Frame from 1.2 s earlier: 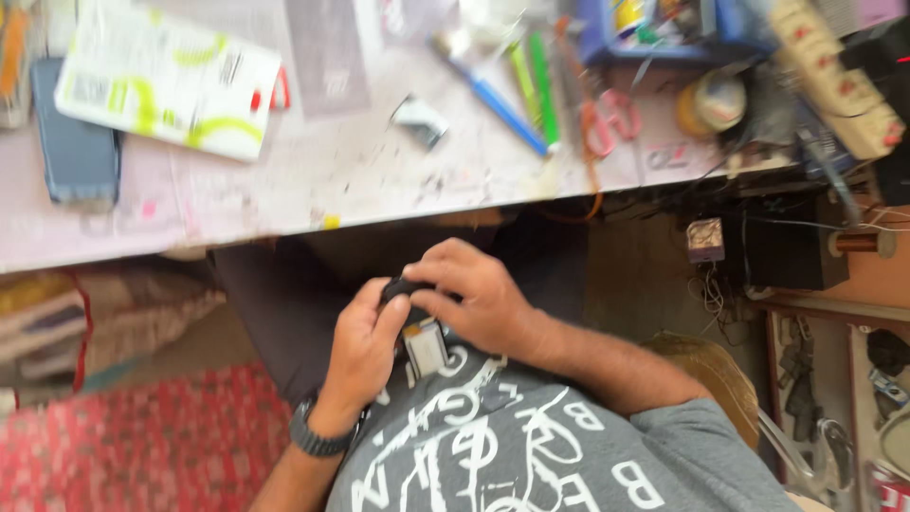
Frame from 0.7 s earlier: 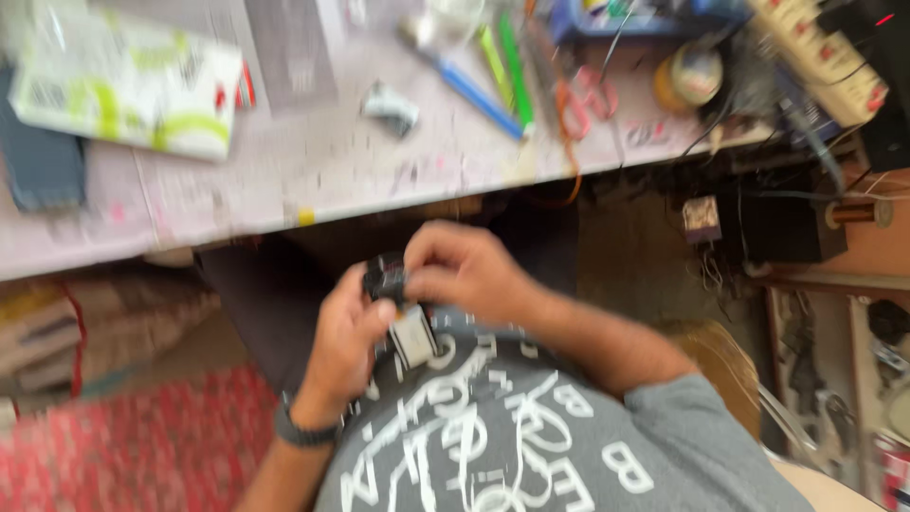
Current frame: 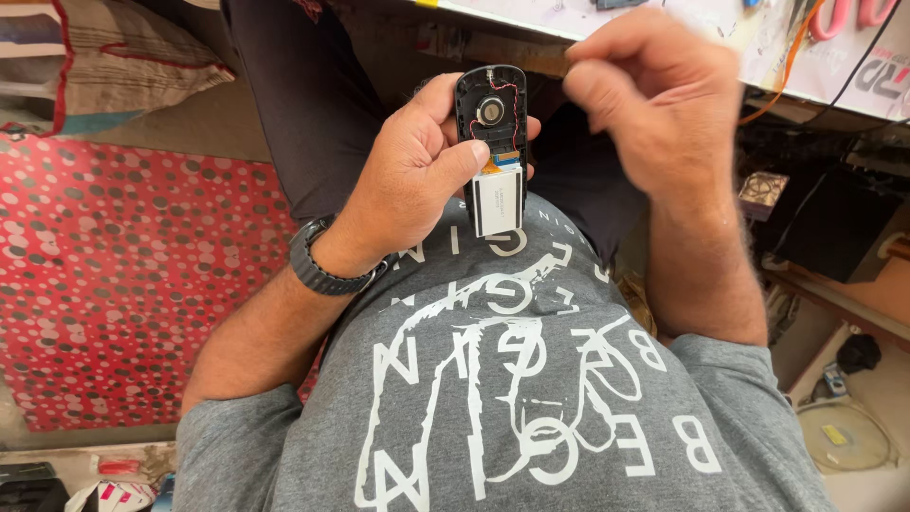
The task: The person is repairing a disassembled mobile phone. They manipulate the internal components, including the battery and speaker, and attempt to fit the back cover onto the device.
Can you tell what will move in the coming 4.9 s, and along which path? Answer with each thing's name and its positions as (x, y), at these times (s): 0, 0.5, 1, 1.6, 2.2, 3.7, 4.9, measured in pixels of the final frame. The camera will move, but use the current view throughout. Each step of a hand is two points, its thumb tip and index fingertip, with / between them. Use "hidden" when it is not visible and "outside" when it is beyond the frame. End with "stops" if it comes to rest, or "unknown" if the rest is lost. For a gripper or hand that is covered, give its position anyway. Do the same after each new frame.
small black plastic cover: (620, 3) (620, 3) (620, 3) (620, 3) (620, 3) (554, 86) (524, 99)
left hand: (478, 151)/(506, 90) (493, 167)/(514, 102) (472, 157)/(507, 110) (486, 153)/(505, 110) (472, 141)/(498, 105) (473, 145)/(499, 94) (467, 140)/(490, 91)
right hand: (585, 79)/(592, 67) (536, 122)/(536, 92) (532, 118)/(532, 98) (528, 115)/(530, 99) outside (569, 81)/(587, 50) (525, 131)/(549, 112)

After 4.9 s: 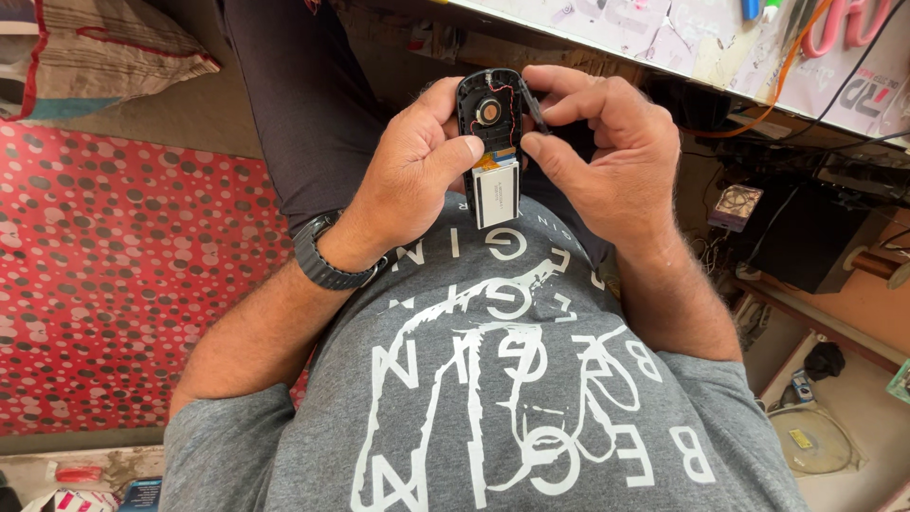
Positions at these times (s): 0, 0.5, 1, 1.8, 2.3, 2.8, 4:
disassembled black mobile phone: (492, 148) (500, 161) (491, 163) (499, 162) (503, 159) (502, 164) (492, 157)
small black plastic cover: (532, 105) (558, 109) (568, 104) (572, 120) (534, 131) (516, 147) (522, 149)
left hand: (474, 144)/(498, 97) (476, 156)/(512, 109) (480, 152)/(512, 101) (483, 153)/(514, 100) (489, 157)/(516, 101) (482, 162)/(517, 111) (476, 158)/(505, 102)
right hand: (531, 137)/(556, 119) (584, 112)/(584, 113) (574, 139)/(579, 60) (584, 129)/(590, 105) (548, 137)/(566, 109) (535, 151)/(557, 136) (536, 162)/(554, 147)

